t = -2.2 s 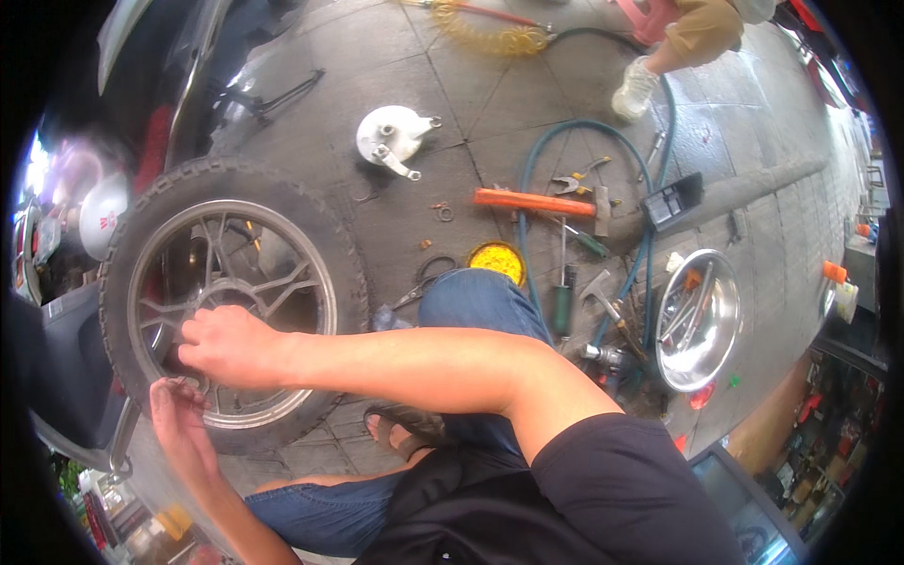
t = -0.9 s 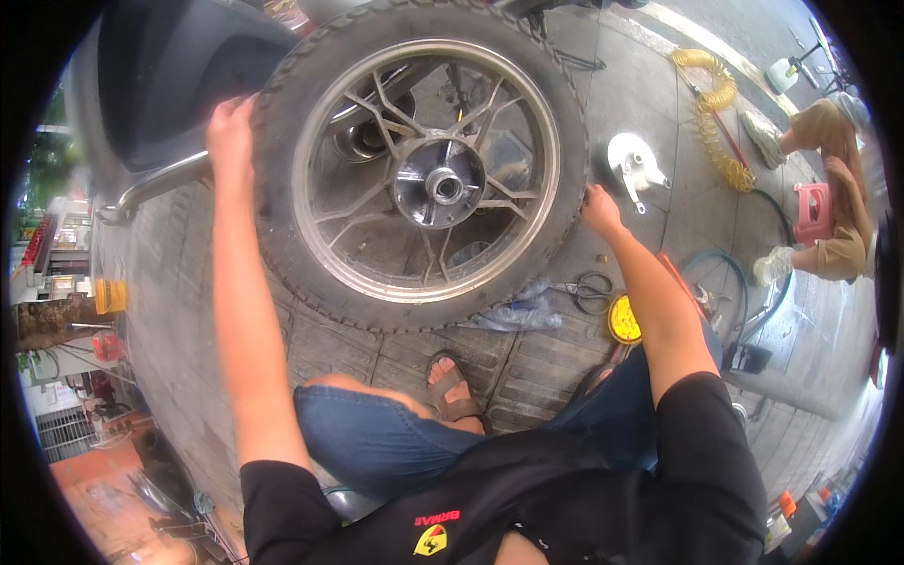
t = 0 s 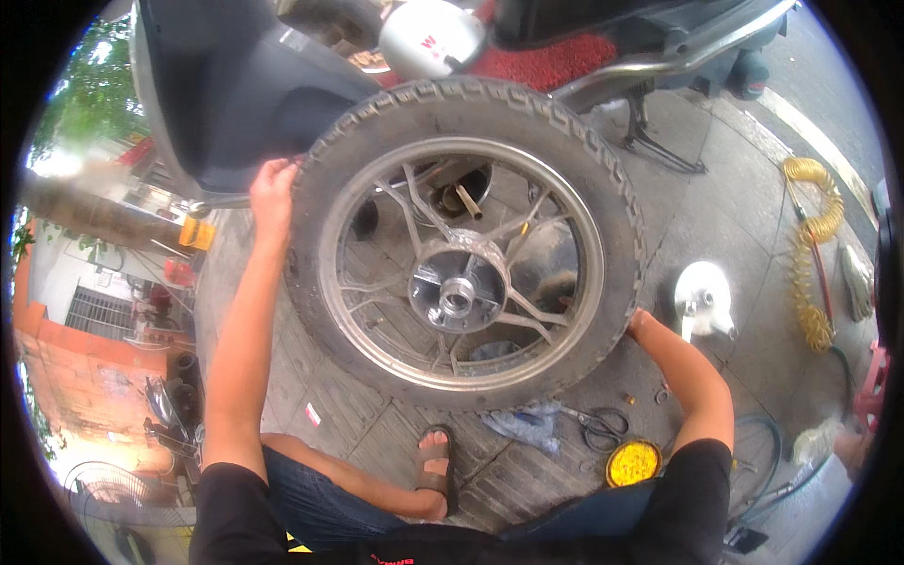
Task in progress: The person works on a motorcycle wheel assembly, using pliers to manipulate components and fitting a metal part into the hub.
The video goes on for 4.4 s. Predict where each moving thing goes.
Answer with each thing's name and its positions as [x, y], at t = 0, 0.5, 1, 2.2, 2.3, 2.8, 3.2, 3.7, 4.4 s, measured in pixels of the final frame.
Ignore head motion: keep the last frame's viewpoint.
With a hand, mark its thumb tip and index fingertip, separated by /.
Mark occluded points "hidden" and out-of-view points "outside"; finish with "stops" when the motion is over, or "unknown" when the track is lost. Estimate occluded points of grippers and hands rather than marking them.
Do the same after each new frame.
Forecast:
small metal wheel bearing: hidden hidden hidden [594, 296] [598, 303] [526, 322] [503, 349] [448, 365] [480, 377]
thin dark shim strip: hidden hidden hidden [508, 256] [529, 269] [510, 322] [496, 333] [447, 339] [478, 344]
left hand: [291, 166]/[289, 163] [291, 172]/[291, 169] [292, 170]/[297, 170] [502, 233]/[510, 213] [514, 250]/[522, 231] [504, 329]/[519, 301] [483, 325]/[503, 309] [439, 344]/[454, 318] [463, 351]/[477, 328]
right hand: [591, 289]/[571, 279] [569, 302]/[550, 289] [586, 294]/[569, 282] [612, 299]/[613, 269] [613, 306]/[614, 276] [536, 331]/[549, 303] [494, 376]/[525, 340] [436, 405]/[476, 361] [466, 421]/[501, 366]

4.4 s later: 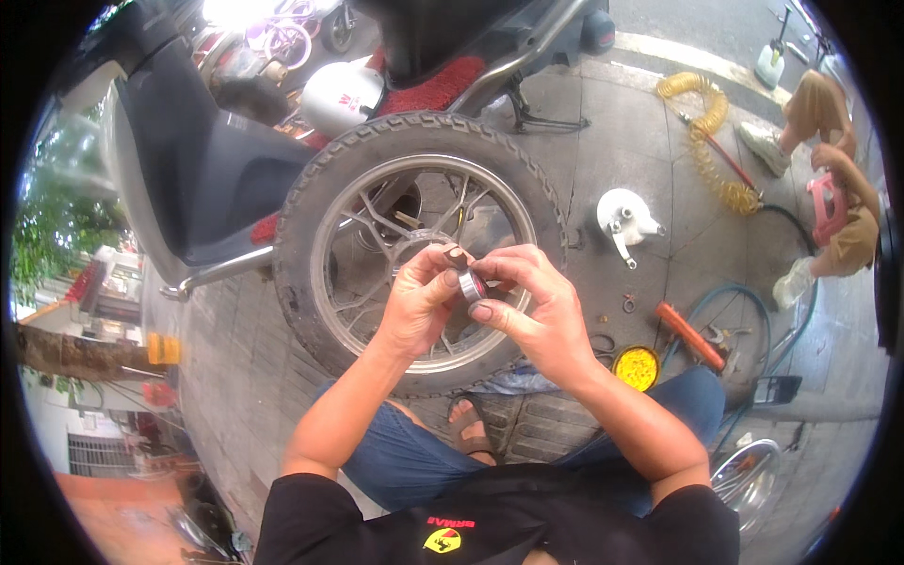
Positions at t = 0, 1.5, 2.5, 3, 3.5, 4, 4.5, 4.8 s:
small metal wheel bearing: [470, 285] [502, 277] [506, 280] [521, 276] [539, 357] [546, 396] stops
thin dark shim strip: [460, 263] [501, 266] [504, 264] [495, 271] [411, 197] [394, 211] [474, 250] [474, 239]
black-handled scissors: [600, 347] [600, 347] [600, 347] [600, 347] [600, 347] [600, 347] [600, 347] [574, 350]
left hand: [453, 276]/[455, 261] [491, 266]/[495, 256] [492, 265]/[497, 258] [479, 258]/[483, 252] [406, 189]/[411, 180] [385, 221]/[394, 203] [463, 239]/[470, 245] [464, 227]/[472, 235]
right hand: [474, 313]/[481, 267] [510, 274]/[507, 267] [521, 274]/[512, 271] [527, 273]/[523, 273] [540, 383]/[553, 368] [548, 358]/[559, 341] [560, 361]/[565, 346] [598, 357]/[588, 334]

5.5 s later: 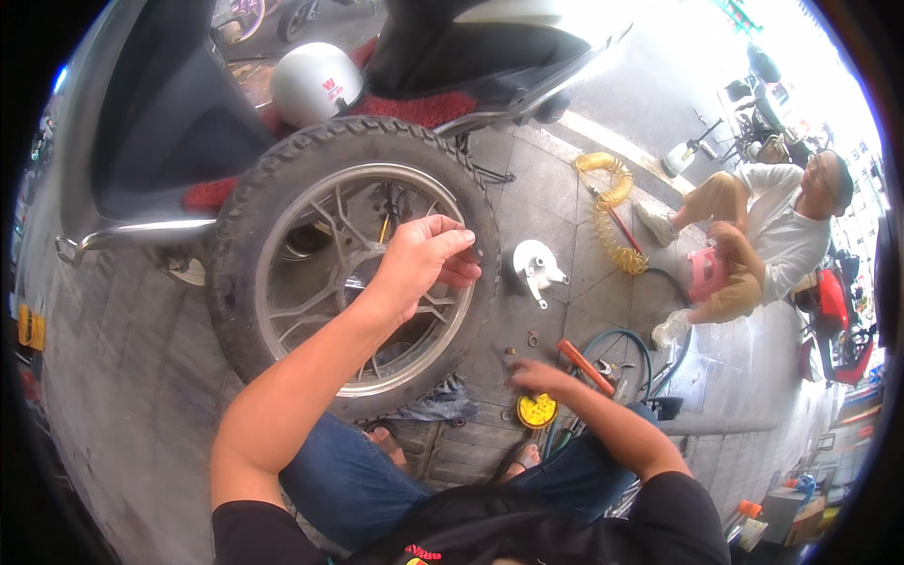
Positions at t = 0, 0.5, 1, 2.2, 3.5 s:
thin dark shim strip: [473, 243] [466, 263] [479, 260] [485, 280] [480, 285]
black-handled scissors: [520, 373] [512, 309] [520, 330] stops
left hand: [473, 234]/[471, 239] [461, 247]/[459, 250] [480, 244]/[476, 248] [485, 265]/[484, 274] [482, 267]/[481, 279]
right hand: [507, 381]/[511, 370] [492, 331]/[477, 315] [502, 327]/[485, 316] [504, 333]/[489, 319] [501, 326]/[487, 324]

